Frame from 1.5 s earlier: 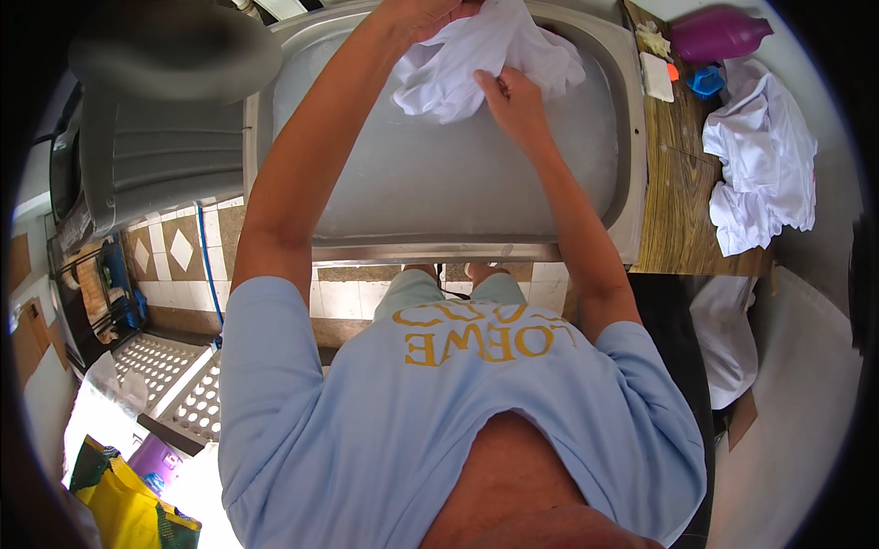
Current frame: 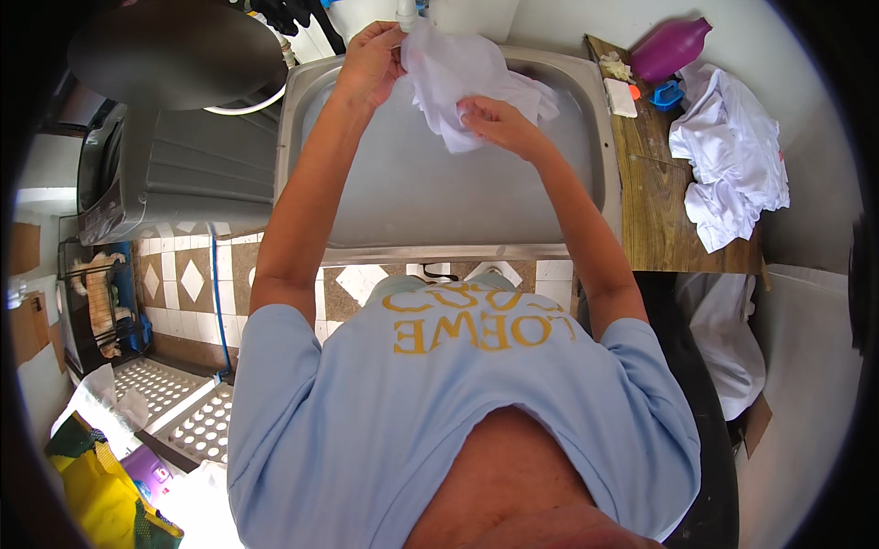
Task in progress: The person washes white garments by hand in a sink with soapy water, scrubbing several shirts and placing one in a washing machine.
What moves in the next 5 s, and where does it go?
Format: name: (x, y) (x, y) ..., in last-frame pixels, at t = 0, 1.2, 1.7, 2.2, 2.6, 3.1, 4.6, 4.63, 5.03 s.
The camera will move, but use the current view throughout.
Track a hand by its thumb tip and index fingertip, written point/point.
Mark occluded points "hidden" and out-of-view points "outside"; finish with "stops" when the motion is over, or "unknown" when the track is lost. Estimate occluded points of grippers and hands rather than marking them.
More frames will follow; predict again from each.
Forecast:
white T-shirt with Dickies logo: (464, 82) (446, 90) (455, 118) (511, 98) (517, 87) (495, 87) (481, 136) (479, 135) (465, 139)
left hand: (401, 26)/(407, 26) (321, 50)/(323, 43) (432, 65)/(437, 47) (429, 117)/(421, 110) (387, 38)/(403, 37) (305, 42)/(311, 24) (440, 102)/(445, 85) (439, 99)/(446, 85) (446, 101)/(454, 88)
right hand: (468, 117)/(466, 104) (546, 44)/(533, 36) (480, 96)/(471, 94) (596, 14)/(575, 22) (657, 19)/(631, 19) (667, 2)/(636, 2) (550, 97)/(553, 84) (548, 111)/(556, 94) (478, 103)/(470, 92)

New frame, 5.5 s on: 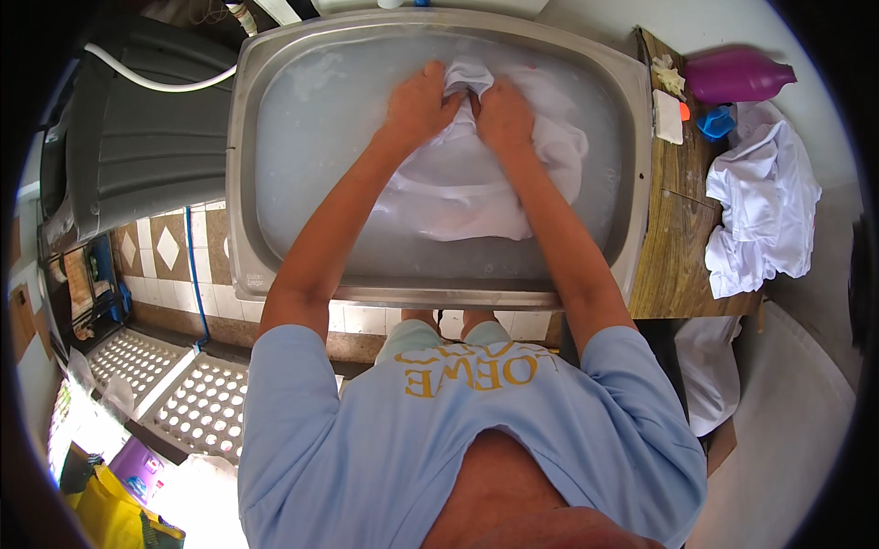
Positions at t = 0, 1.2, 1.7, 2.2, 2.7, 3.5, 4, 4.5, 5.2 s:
white T-shirt with Dickies logo: (474, 165) (466, 151) (463, 132) (469, 135) (467, 137) (468, 145) (465, 160) (471, 146) (489, 147)
left hand: (461, 93)/(440, 81) (517, 75)/(492, 81) (453, 30)/(452, 50) (460, 78)/(462, 72) (465, 78)/(465, 79) (557, 113)/(525, 112) (520, 78)/(495, 83) (494, 47)/(470, 68) (413, 77)/(422, 57)
right hand: (476, 97)/(484, 87) (529, 78)/(476, 61) (509, 82)/(500, 69) (519, 85)/(517, 62) (488, 91)/(484, 79) (536, 80)/(499, 71) (521, 75)/(478, 64) (539, 66)/(501, 63) (457, 139)/(441, 117)

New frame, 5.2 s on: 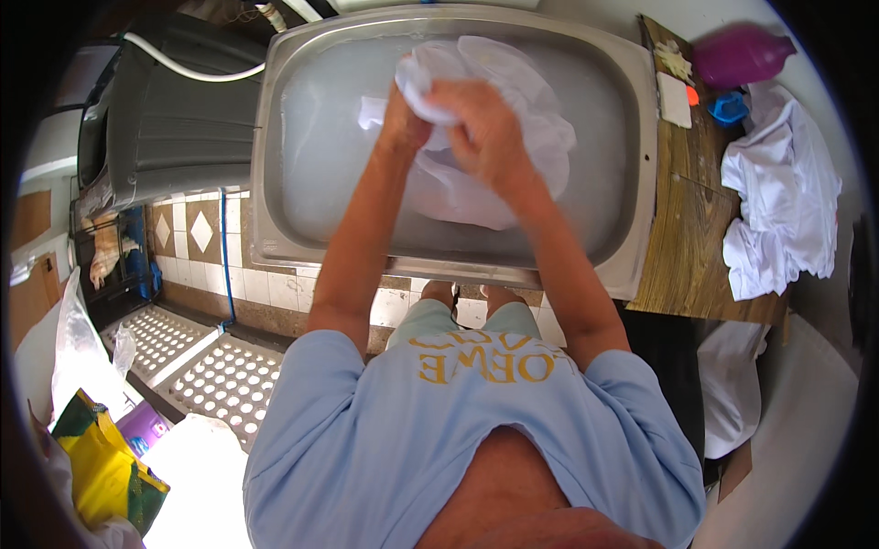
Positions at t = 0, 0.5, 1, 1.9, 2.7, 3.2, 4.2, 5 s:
white T-shirt with Dickies logo: (488, 126) (467, 113) (451, 111) (446, 130) (457, 132) (441, 139) (483, 128) (504, 135)
left hand: (416, 65)/(428, 48) (393, 64)/(423, 43) (362, 71)/(404, 34) (361, 77)/(402, 40) (364, 69)/(407, 38) (540, 110)/(524, 55) (450, 126)/(447, 118) (470, 119)/(472, 81)
right hand: (454, 118)/(436, 96) (427, 164)/(404, 148) (449, 143)/(435, 132) (477, 98)/(479, 88) (653, 340)/(650, 348) (528, 220)/(547, 190) (538, 115)/(533, 106) (519, 96)/(514, 87)

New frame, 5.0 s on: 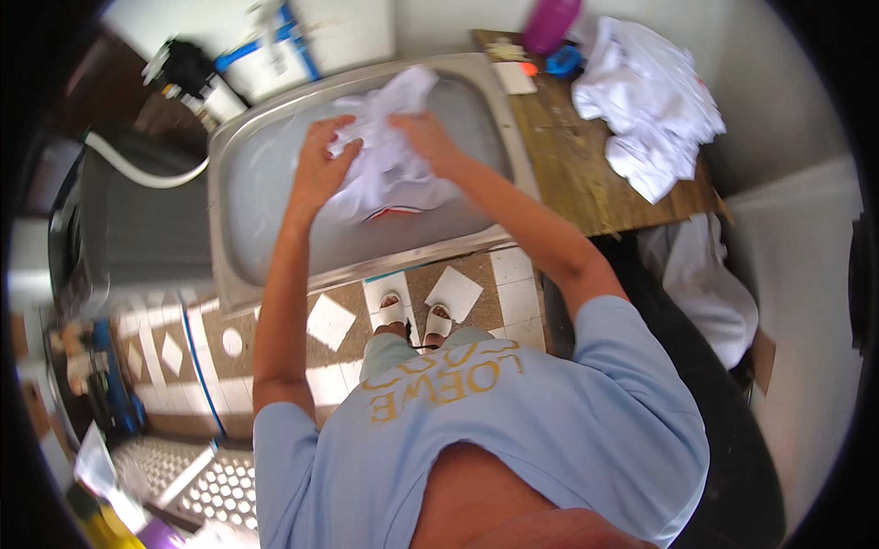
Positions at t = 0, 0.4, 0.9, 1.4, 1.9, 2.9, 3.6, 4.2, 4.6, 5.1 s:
white T-shirt with Dickies logo: (387, 151) (410, 102) (481, 66) (367, 126) (378, 134) (391, 145) (391, 153) (381, 155) (380, 182) (378, 167)
black sink drain plug: hidden hidden hidden hidden (292, 180) hidden hidden (318, 115) (537, 115) (539, 128)
left hand: (359, 145)/(353, 121) (313, 196)/(306, 176) (330, 204)/(325, 190) (315, 209)/(318, 194) (293, 193)/(298, 180) (317, 204)/(317, 192) (304, 206)/(308, 196) (318, 118)/(320, 112) (533, 111)/(537, 106) (536, 118)/(552, 113)
right hand: (388, 119)/(386, 118) outside outside outside (395, 36)/(383, 40) (413, 94)/(402, 94) (418, 105)/(408, 103) (398, 118)/(387, 123) (392, 114)/(380, 118) (383, 130)/(376, 131)

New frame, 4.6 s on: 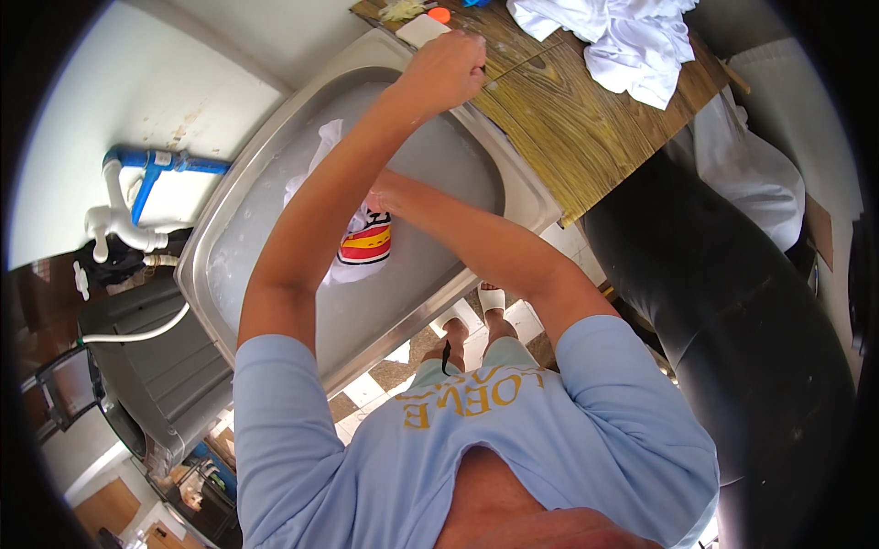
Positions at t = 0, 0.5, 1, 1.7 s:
white T-shirt with Dickies logo: (352, 231) (339, 217) (331, 226) (287, 231)
left hand: (472, 66)/(474, 58) (482, 69)/(497, 53) (316, 209)/(292, 193) (182, 270)/(177, 258)
right hand: (319, 156)/(313, 163) (320, 179)/(316, 180) (320, 193)/(308, 195) (335, 27)/(322, 9)

